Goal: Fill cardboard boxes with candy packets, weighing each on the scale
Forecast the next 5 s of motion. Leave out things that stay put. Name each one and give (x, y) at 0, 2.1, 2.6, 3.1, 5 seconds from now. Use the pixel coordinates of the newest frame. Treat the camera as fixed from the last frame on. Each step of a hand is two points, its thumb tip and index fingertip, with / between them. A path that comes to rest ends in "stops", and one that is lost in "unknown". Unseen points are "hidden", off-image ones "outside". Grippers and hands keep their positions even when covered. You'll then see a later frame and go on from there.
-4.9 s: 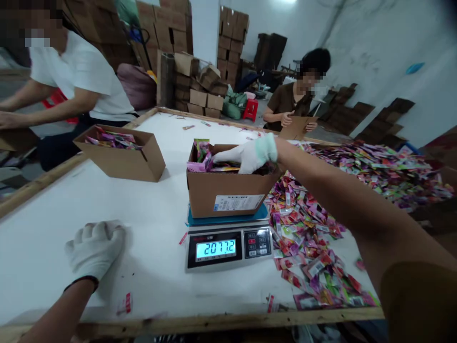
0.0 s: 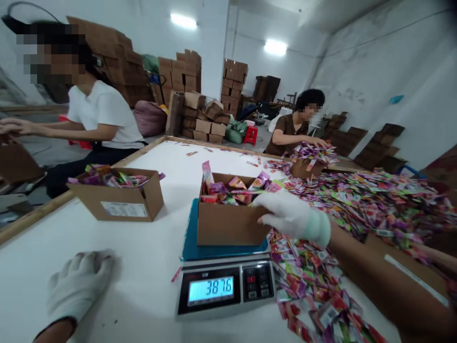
cardboard box of candy: (234, 212) (107, 205) stops
pink candy packet: hidden (307, 171) (261, 152) hidden hidden
right hand: (261, 218)/(256, 210) (315, 184)/(316, 177) (280, 162)/(278, 160) unknown

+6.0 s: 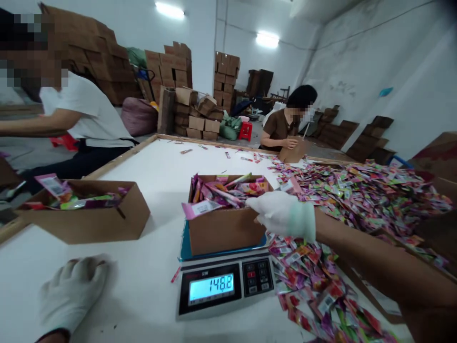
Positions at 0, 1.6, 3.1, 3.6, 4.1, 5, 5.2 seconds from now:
right hand: (258, 222)/(253, 215) (314, 171)/(312, 163) unknown

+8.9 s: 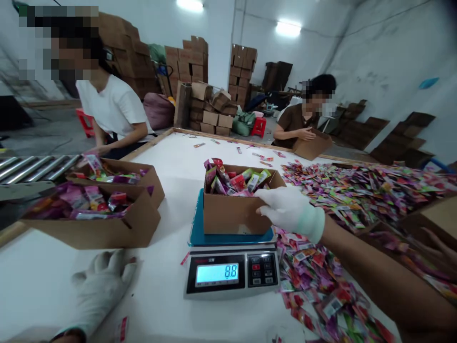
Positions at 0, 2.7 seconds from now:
right hand: (261, 209)/(260, 206) (292, 159)/(286, 145)

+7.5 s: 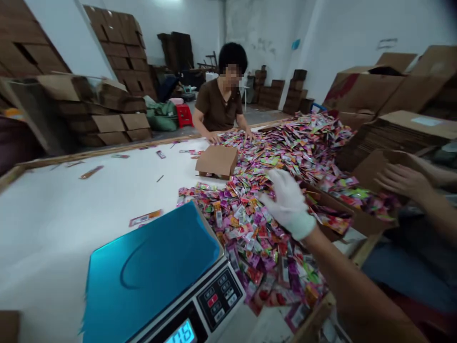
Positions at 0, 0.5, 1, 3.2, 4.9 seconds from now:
labelled cardboard box of candy: (343, 221) (309, 212) (126, 271) (156, 240) (156, 240)
right hand: (259, 193)/(262, 175) (303, 216)/(300, 207) (153, 270)/(125, 264) (111, 258)/(101, 242) (256, 228)/(257, 215)

